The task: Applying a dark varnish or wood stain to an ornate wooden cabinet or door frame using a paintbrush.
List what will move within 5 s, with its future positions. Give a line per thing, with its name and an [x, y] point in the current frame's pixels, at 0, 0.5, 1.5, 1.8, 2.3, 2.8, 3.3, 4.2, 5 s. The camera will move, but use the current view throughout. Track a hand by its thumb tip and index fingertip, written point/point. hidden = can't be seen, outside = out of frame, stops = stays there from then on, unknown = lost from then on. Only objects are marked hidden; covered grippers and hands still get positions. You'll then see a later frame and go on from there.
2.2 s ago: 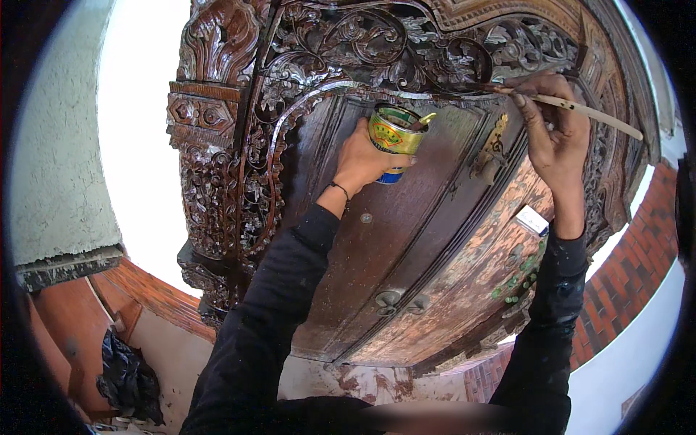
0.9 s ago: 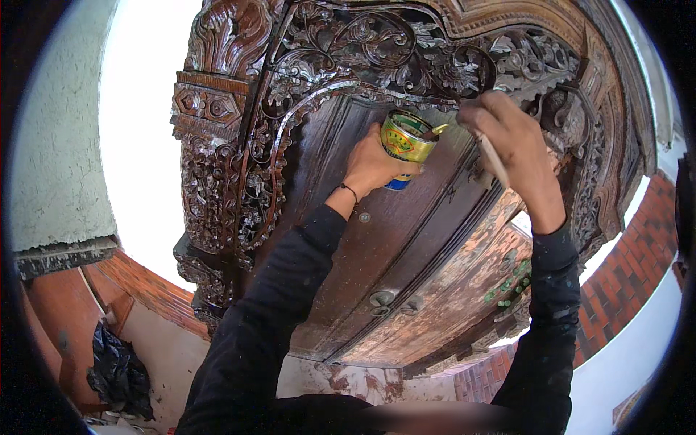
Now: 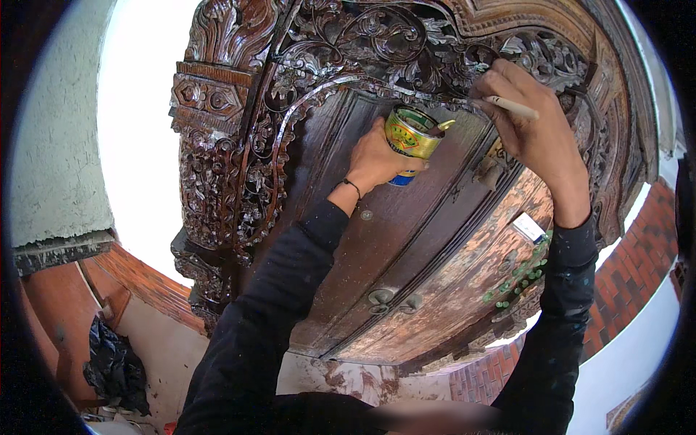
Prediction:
long wooden paintbrush: [497, 102] [553, 109] [546, 187] [520, 155] [580, 128] [539, 129] [487, 103] [545, 104] [500, 153]
right hand: [495, 102]/[483, 86] [522, 104]/[522, 95] [523, 165]/[523, 157] [506, 147]/[498, 129] [546, 116]/[544, 108] [504, 115]/[502, 102] [480, 106]/[470, 87] [512, 89]/[523, 89] [471, 133]/[480, 124]

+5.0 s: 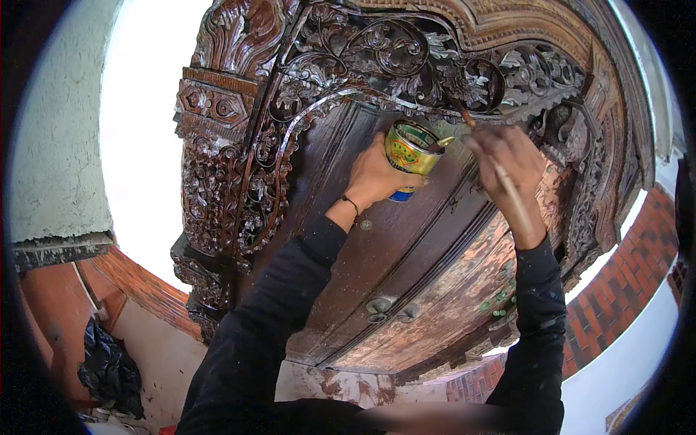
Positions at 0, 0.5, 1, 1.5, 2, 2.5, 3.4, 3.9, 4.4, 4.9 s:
yellow and blue varnish tin: [411, 153] [407, 154] [405, 153] [399, 150] [403, 160] [360, 223] [348, 311] [322, 319] [303, 312] [392, 236]
long wooden paintbrush: [495, 163] [476, 176] [466, 63] [564, 116] [527, 110] [491, 261] [459, 319] [418, 327] [376, 313] [466, 285]
left hand: [422, 182]/[386, 142] [419, 181]/[383, 141] [415, 182]/[377, 137] [409, 179]/[372, 136] [412, 187]/[377, 146] [375, 255]/[347, 215] [362, 334]/[335, 293] [327, 344]/[314, 290] [301, 337]/[297, 283] [389, 268]/[384, 220]
right hand: [468, 144]/[476, 135] [460, 161]/[462, 145] [449, 76]/[457, 56] [532, 101]/[538, 99] [489, 97]/[495, 91] [494, 269]/[508, 256] [458, 317]/[462, 315] [408, 328]/[423, 326] [352, 308]/[363, 304] [473, 290]/[477, 297]

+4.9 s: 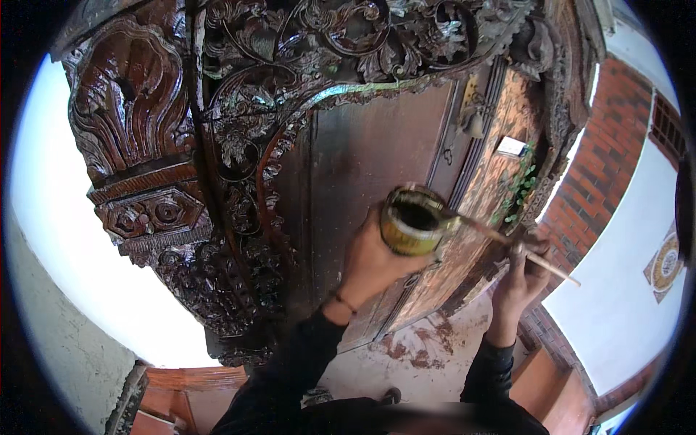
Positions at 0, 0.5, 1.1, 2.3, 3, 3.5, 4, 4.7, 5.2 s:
yellow and blue varnish tin: [413, 223] [421, 139] [419, 136] [423, 130] [429, 128] [426, 127] [422, 127] [414, 133] [413, 133]
long wooden paintbrush: [506, 240] [537, 124] [576, 109] [545, 81] [541, 94] [501, 88] [498, 108] [500, 81] [509, 107]
left hand: [427, 256]/[395, 210] [440, 165]/[405, 133] [439, 163]/[409, 131] [437, 151]/[410, 121] [443, 151]/[414, 122] [444, 150]/[422, 122] [439, 150]/[415, 122] [431, 159]/[406, 128] [431, 157]/[406, 127]
right hand: [514, 243]/[519, 247] [557, 135]/[564, 131] [597, 121]/[601, 117] [509, 64]/[507, 55] [525, 87]/[528, 82] [490, 73]/[483, 64] [480, 107]/[470, 87] [503, 97]/[503, 84] [494, 106]/[494, 93]

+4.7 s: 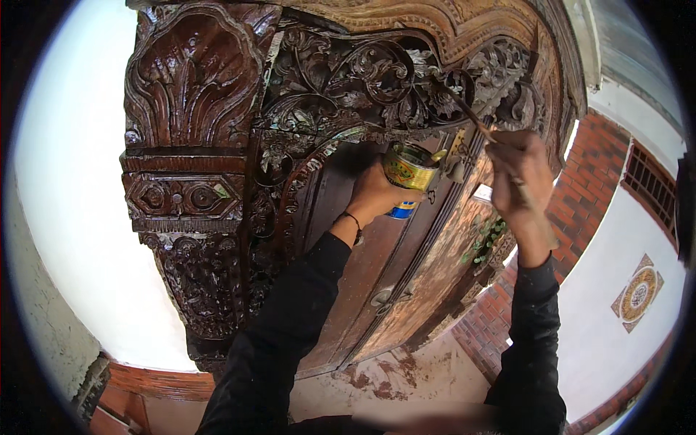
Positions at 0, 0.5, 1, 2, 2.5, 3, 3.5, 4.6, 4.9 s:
long wooden paintbrush: [489, 140] [493, 160] [508, 108] [495, 160] [483, 154] [472, 177] [475, 167] [481, 178] [481, 178]
right hand: [489, 152]/[491, 143] [483, 159]/[484, 150] [485, 109]/[490, 104] [487, 157]/[470, 135] [470, 153]/[467, 139] [461, 176]/[458, 165] [462, 159]/[460, 151] [480, 187]/[475, 175] [477, 184]/[470, 168]

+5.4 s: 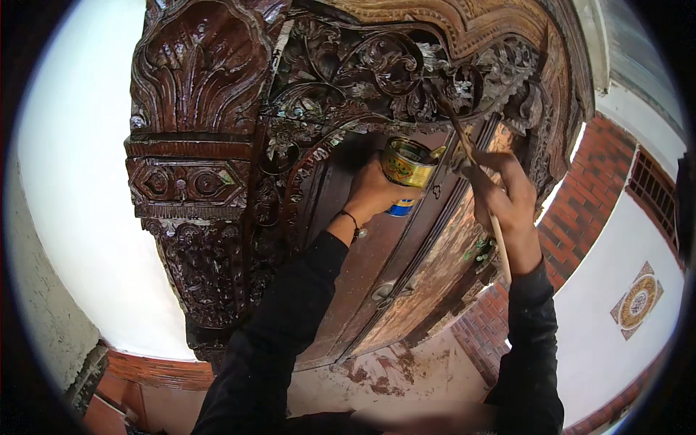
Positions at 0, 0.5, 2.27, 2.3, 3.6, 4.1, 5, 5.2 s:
yellow and blue varnish tin: [408, 170] [404, 177] [371, 288] [371, 288] [394, 293] [394, 298] [346, 196] [334, 180]
long wooden paintbrush: [478, 176] [517, 182] [510, 197] [515, 197] [481, 250] [461, 268] [462, 183] [481, 158]
left hand: [421, 194]/[397, 163] [418, 200]/[395, 167] [396, 307]/[360, 278] [396, 307]/[360, 278] [409, 312]/[380, 284] [406, 312]/[380, 292] [371, 213]/[325, 192] [359, 198]/[310, 175]
right hand: [478, 188]/[476, 174] [499, 162]/[504, 156] [504, 181]/[510, 182] [506, 179]/[513, 181] [486, 249]/[492, 242] [448, 277]/[456, 269] [463, 183]/[467, 183] [478, 158]/[484, 155]

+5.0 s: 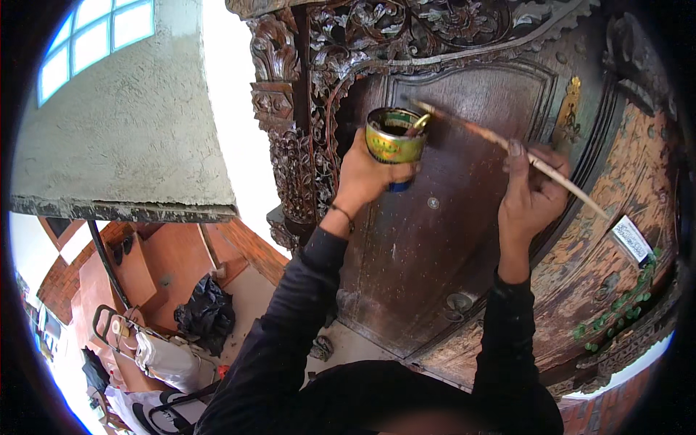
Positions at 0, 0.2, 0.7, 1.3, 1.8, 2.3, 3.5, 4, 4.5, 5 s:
yellow and blue varnish tin: [395, 142] [394, 129] [386, 122] [389, 118] [392, 116] [395, 113] [390, 114] [396, 116] [400, 118] [402, 118]
long wooden paintbrush: [511, 148] [522, 101] [459, 27] outside outside outside [341, 121] [406, 65] outside outside
left hand: [414, 167]/[382, 137] [411, 150]/[380, 123] [403, 141]/[373, 117] [406, 138]/[374, 115] [405, 136]/[374, 112] [411, 135]/[378, 111] [401, 123]/[386, 102] [408, 138]/[373, 110] [413, 140]/[381, 113] [415, 142]/[382, 112]
right hand: [513, 148]/[526, 153] [513, 99]/[530, 98] [422, 30]/[438, 19] [424, 7]/[432, 2] outside outside [341, 110]/[337, 110] [358, 55]/[372, 55] outside outside

